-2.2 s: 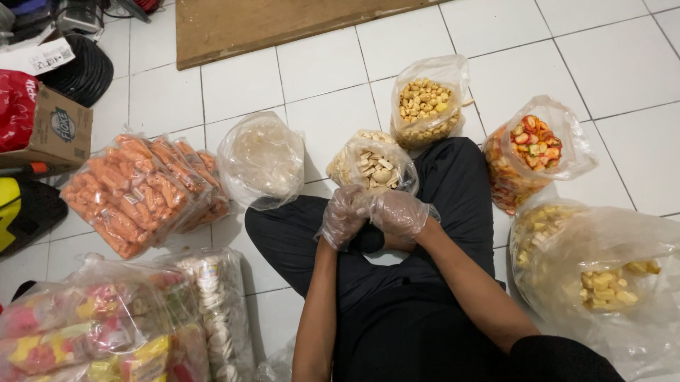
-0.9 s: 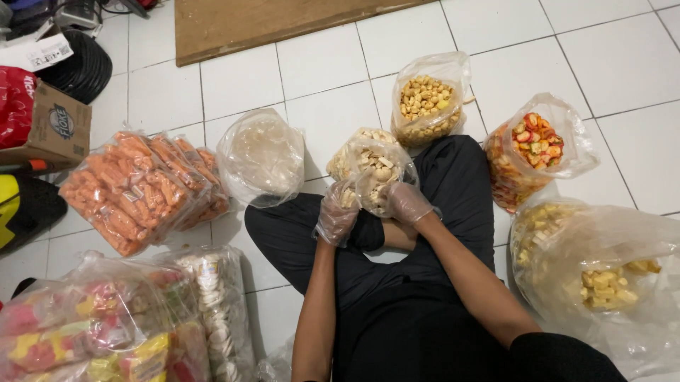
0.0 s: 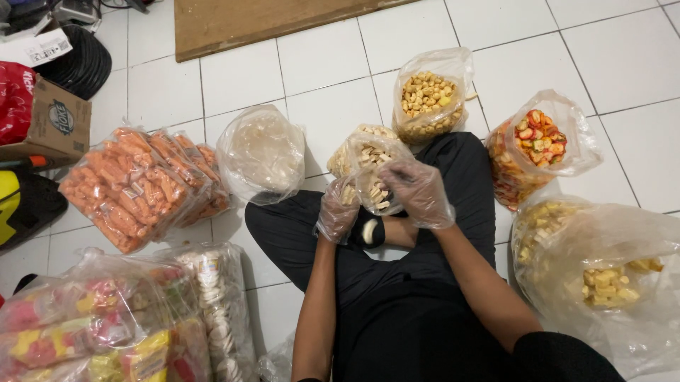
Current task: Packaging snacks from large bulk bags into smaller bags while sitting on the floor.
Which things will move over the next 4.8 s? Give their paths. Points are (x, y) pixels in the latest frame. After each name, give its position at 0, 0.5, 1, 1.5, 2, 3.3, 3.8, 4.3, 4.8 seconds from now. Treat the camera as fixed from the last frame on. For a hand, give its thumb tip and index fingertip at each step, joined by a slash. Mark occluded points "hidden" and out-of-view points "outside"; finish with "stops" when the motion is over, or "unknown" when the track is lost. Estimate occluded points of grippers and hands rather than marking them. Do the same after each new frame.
right hand: (372, 176)/(378, 170) (379, 183)/(380, 178) (369, 202)/(365, 197) (381, 163)/(392, 157) (363, 173)/(368, 169) (382, 174)/(385, 168) (364, 183)/(367, 176) (376, 169)/(379, 164) (369, 197)/(374, 192)

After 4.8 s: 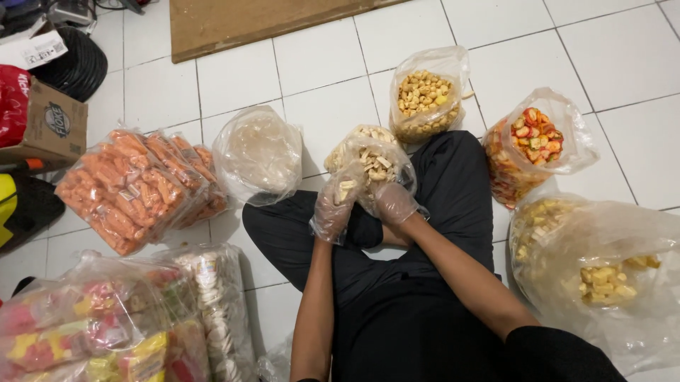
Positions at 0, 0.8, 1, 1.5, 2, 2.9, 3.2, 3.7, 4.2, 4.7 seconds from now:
left hand: (355, 187)/(344, 173) (362, 188)/(347, 174) (359, 189)/(346, 176) (359, 191)/(348, 177) (358, 190)/(348, 177) (365, 201)/(363, 188) (358, 195)/(354, 184) (357, 190)/(354, 180) (360, 193)/(349, 179) (360, 196)/(349, 179)
right hand: (367, 196)/(371, 192) (376, 180)/(377, 172) (377, 172)/(384, 164) (357, 178)/(361, 172) (352, 180)/(358, 176) (357, 196)/(365, 191) (363, 191)/(361, 190) (364, 185)/(371, 185) (357, 186)/(366, 186) (376, 171)/(382, 164)

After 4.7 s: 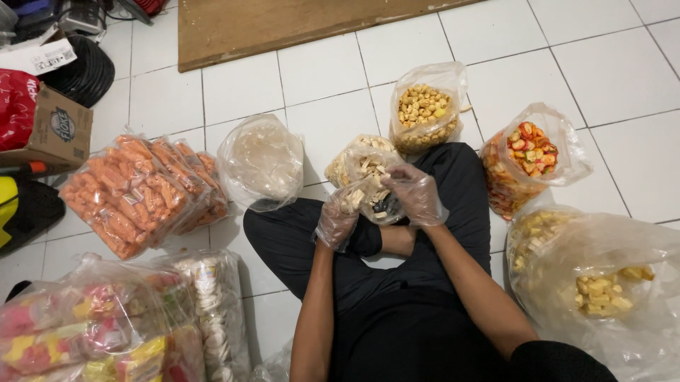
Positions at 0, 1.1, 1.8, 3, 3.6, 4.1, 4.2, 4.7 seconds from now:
left hand: (361, 203)/(350, 187) (360, 195)/(349, 183) (362, 194)/(340, 187) (357, 201)/(336, 194) (368, 197)/(351, 186) (366, 205)/(353, 190) (364, 204)/(351, 190) (367, 200)/(350, 183)
right hand: (377, 180)/(383, 172) (376, 179)/(376, 174) (386, 217)/(371, 199) (385, 206)/(377, 203) (382, 176)/(387, 168) (364, 197)/(361, 185) (364, 195)/(359, 184) (377, 199)/(387, 196)

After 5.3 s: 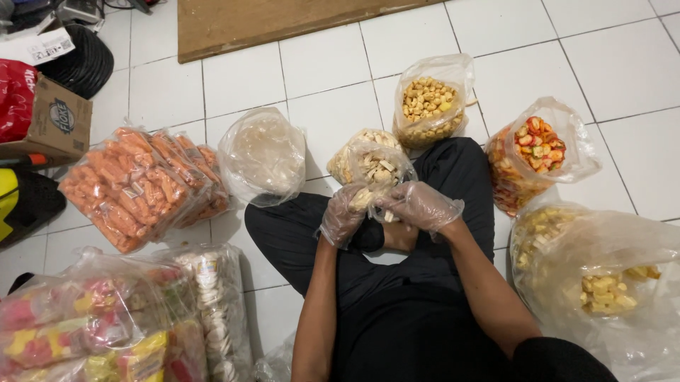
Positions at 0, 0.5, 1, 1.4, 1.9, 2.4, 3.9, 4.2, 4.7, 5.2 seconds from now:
left hand: (371, 200)/(366, 186) (368, 197)/(358, 184) (365, 200)/(354, 185) (365, 198)/(357, 189) (365, 199)/(359, 187) (372, 201)/(359, 191) (361, 200)/(345, 184) (363, 199)/(348, 184) (366, 199)/(349, 188) (370, 202)/(358, 185)
right hand: (382, 205)/(392, 209) (376, 190)/(375, 178) (366, 194)/(368, 180) (354, 203)/(374, 192) (351, 215)/(347, 211) (366, 208)/(362, 203) (370, 195)/(380, 190) (381, 186)/(385, 182) (380, 183)/(382, 172) (366, 185)/(370, 175)

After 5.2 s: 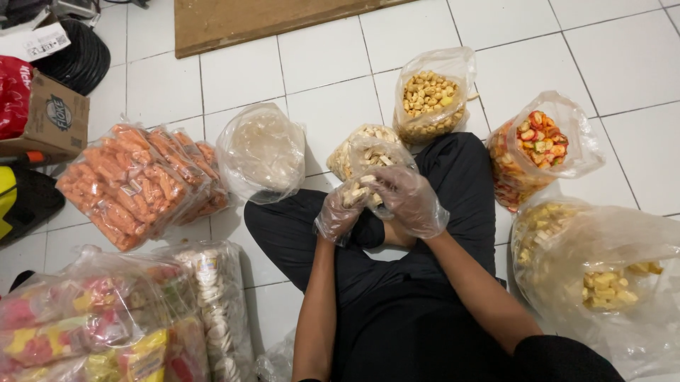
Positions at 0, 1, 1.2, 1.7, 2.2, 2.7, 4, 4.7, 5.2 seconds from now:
right hand: (365, 182)/(370, 172) (364, 196)/(362, 187) (376, 178)/(379, 171) (359, 199)/(367, 191) (367, 192)/(370, 181) (384, 171)/(387, 159) (370, 184)/(368, 178) (367, 196)/(362, 189) (357, 206)/(357, 201)

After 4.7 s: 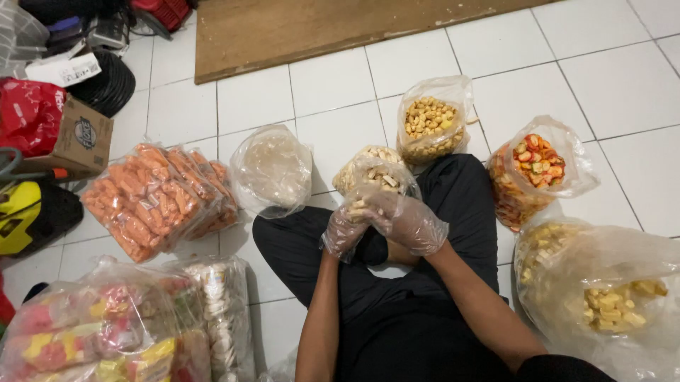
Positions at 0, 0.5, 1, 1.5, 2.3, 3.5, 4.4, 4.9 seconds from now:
small clear plastic bag of pale crackers: (358, 207) (359, 208) (344, 203) (348, 206) (346, 207) (357, 209) stops
left hand: (372, 218)/(363, 197) (376, 219)/(361, 198) (365, 209)/(349, 199) (364, 208)/(348, 199) (365, 210)/(347, 200) (373, 212)/(355, 202) stops
right hand: (371, 212)/(367, 206) (361, 221)/(361, 216) (377, 198)/(381, 197) (360, 220)/(366, 221) (362, 213)/(364, 211) (366, 208)/(365, 198) (362, 205)/(359, 191) (383, 188)/(382, 189)

